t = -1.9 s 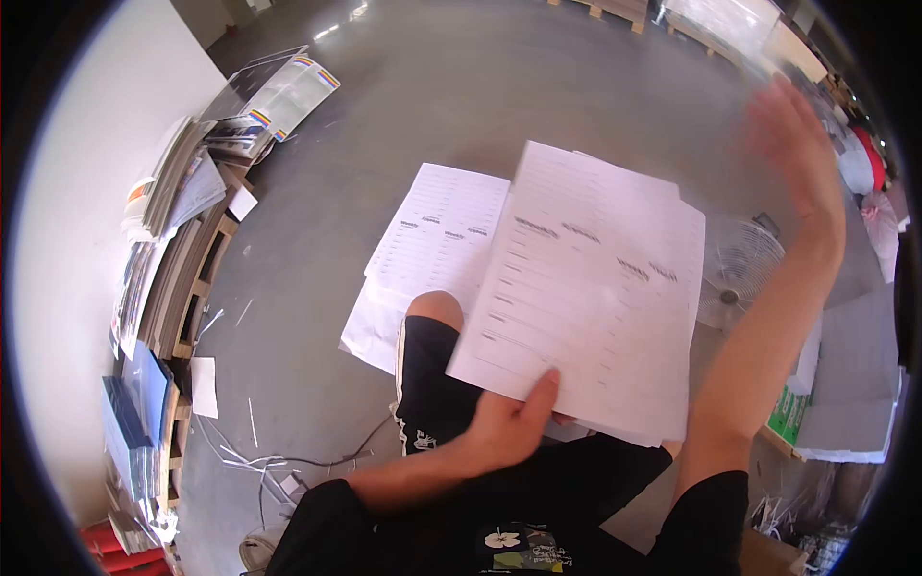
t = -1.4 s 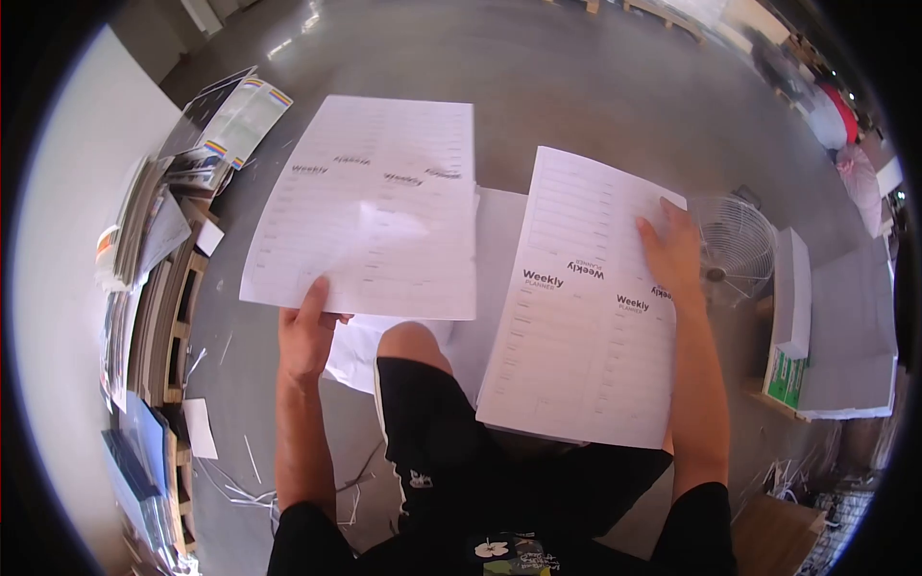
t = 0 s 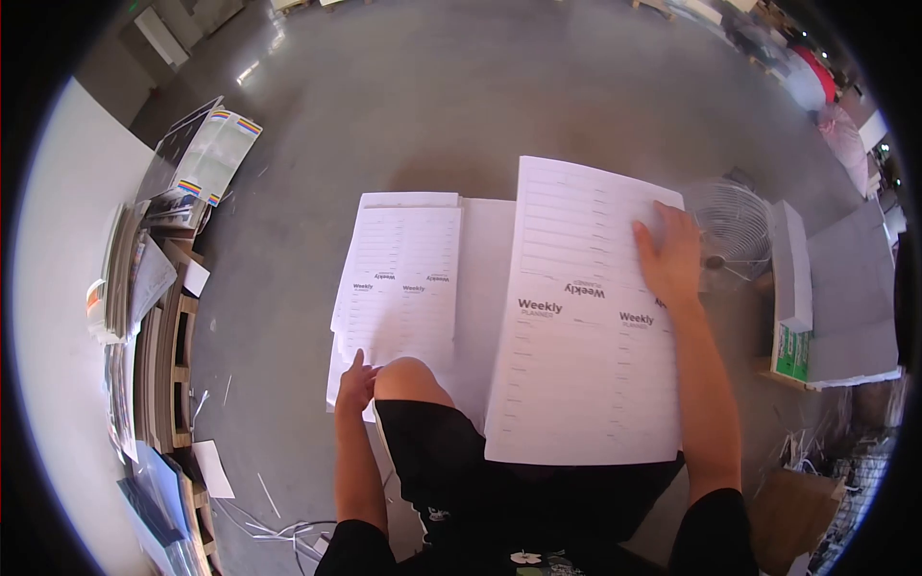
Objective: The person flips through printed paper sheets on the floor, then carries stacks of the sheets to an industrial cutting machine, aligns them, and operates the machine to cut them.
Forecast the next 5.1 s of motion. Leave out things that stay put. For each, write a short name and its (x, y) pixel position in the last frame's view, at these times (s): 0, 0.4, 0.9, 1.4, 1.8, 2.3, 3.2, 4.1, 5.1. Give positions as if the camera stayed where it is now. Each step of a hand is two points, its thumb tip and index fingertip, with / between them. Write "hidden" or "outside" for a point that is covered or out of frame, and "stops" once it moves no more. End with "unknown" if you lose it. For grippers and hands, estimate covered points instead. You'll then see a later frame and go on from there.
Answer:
left hand: (358, 350)/(371, 365) (458, 427)/(450, 406) (528, 468)/(489, 417) (520, 467)/(492, 414) (527, 469)/(494, 410) (515, 466)/(488, 409) (513, 453)/(498, 424) (546, 460)/(533, 461) (542, 463)/(535, 461)
right hand: (644, 229)/(660, 205) (644, 230)/(658, 212) (630, 220)/(626, 193) (586, 201)/(585, 181) (592, 185)/(594, 163) (610, 186)/(612, 171) (579, 192)/(573, 179) (569, 165)/(565, 179) (574, 178)/(576, 165)

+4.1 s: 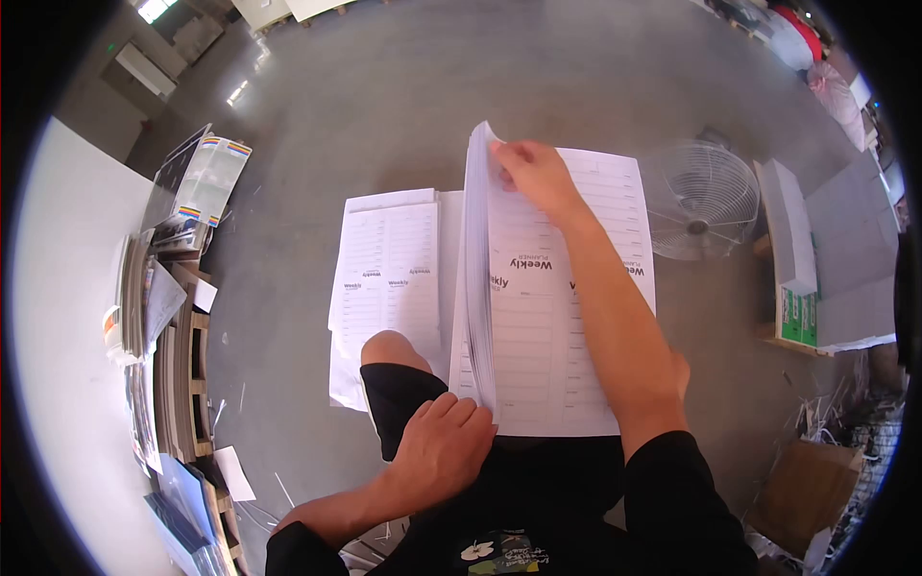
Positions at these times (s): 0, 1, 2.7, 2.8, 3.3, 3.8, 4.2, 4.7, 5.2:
right hand: (494, 147)/(501, 161) (495, 158)/(511, 146) stops

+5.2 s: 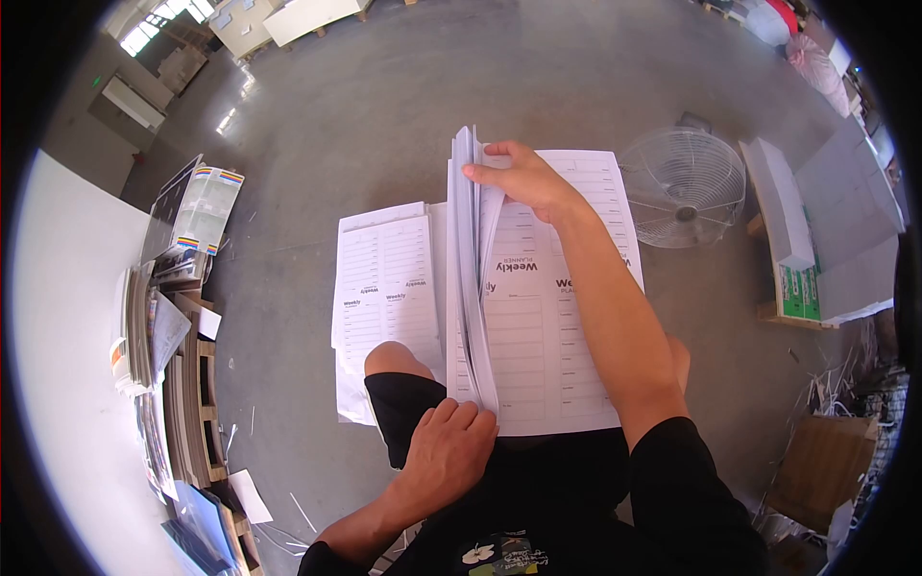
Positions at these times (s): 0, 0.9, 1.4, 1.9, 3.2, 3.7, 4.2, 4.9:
right hand: (466, 168)/(489, 153) (464, 170)/(488, 153) (480, 171)/(490, 150) (488, 186)/(484, 165) (464, 180)/(489, 160) stops

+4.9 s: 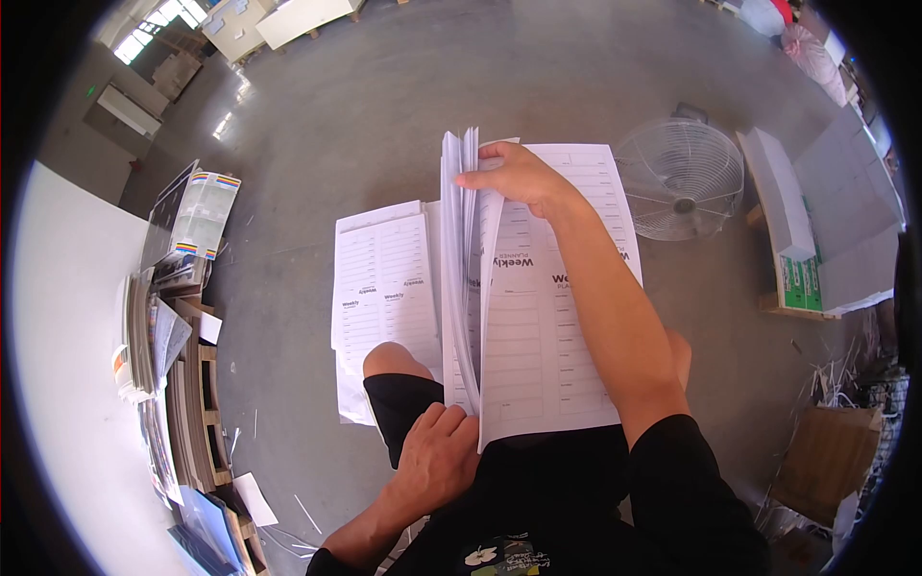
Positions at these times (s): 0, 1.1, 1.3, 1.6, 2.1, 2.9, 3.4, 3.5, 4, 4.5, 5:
left hand: (470, 443)/(472, 432) (482, 442)/(482, 436) (482, 442)/(482, 436) (482, 442)/(481, 436) (455, 432)/(444, 435) (483, 443)/(480, 437) (481, 443)/(478, 436) (481, 443)/(478, 436) (484, 444)/(484, 436) stops
right hand: (459, 182)/(480, 157) (456, 170)/(481, 150) (456, 170)/(481, 151) (458, 171)/(481, 150) (487, 179)/(476, 155) (453, 178)/(480, 152) (457, 181)/(483, 154) (457, 179)/(481, 153) (485, 178)/(483, 138) (454, 172)/(481, 148) (457, 173)/(481, 149)

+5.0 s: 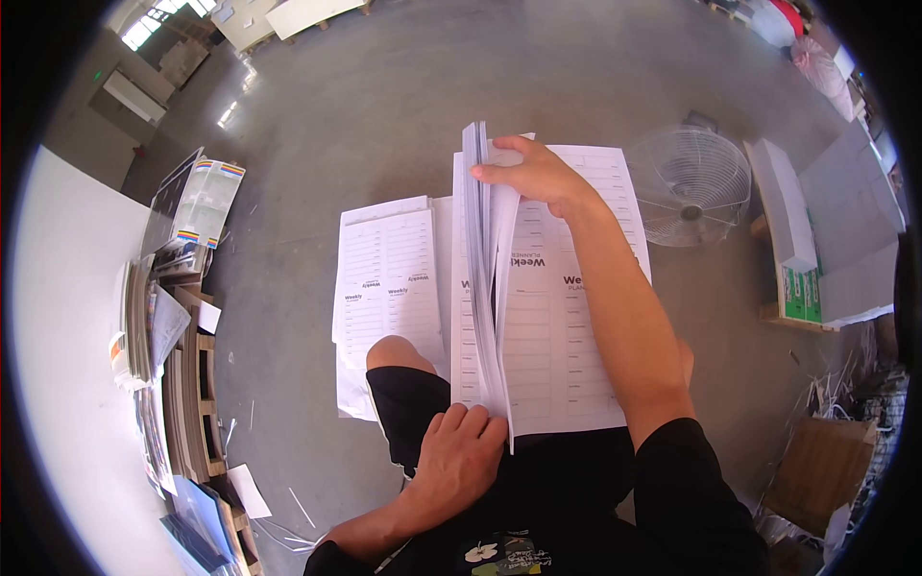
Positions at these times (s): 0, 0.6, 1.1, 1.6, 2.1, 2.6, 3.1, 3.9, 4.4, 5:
right hand: (475, 170)/(497, 147) (498, 175)/(504, 135) (474, 166)/(500, 148) (479, 167)/(498, 147) (478, 168)/(499, 149) (477, 168)/(498, 148) (484, 174)/(502, 149) (473, 166)/(500, 148) (475, 175)/(499, 149) (478, 176)/(498, 149)

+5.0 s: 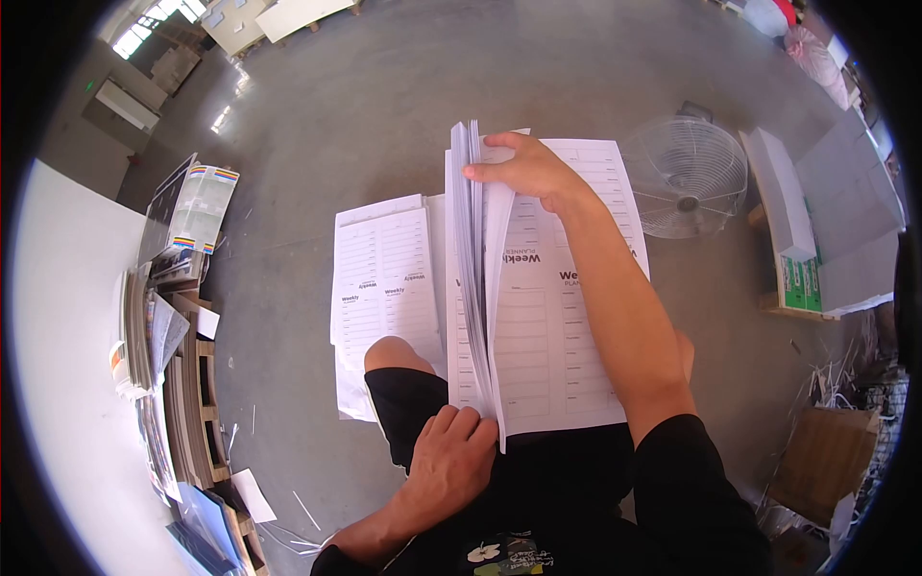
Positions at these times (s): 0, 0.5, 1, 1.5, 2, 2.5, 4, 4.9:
right hand: (468, 173)/(489, 145) (468, 174)/(489, 145) (468, 174)/(488, 145) (492, 172)/(495, 130) (468, 161)/(488, 143) (466, 167)/(484, 145) (463, 172)/(485, 146) (471, 176)/(486, 149)

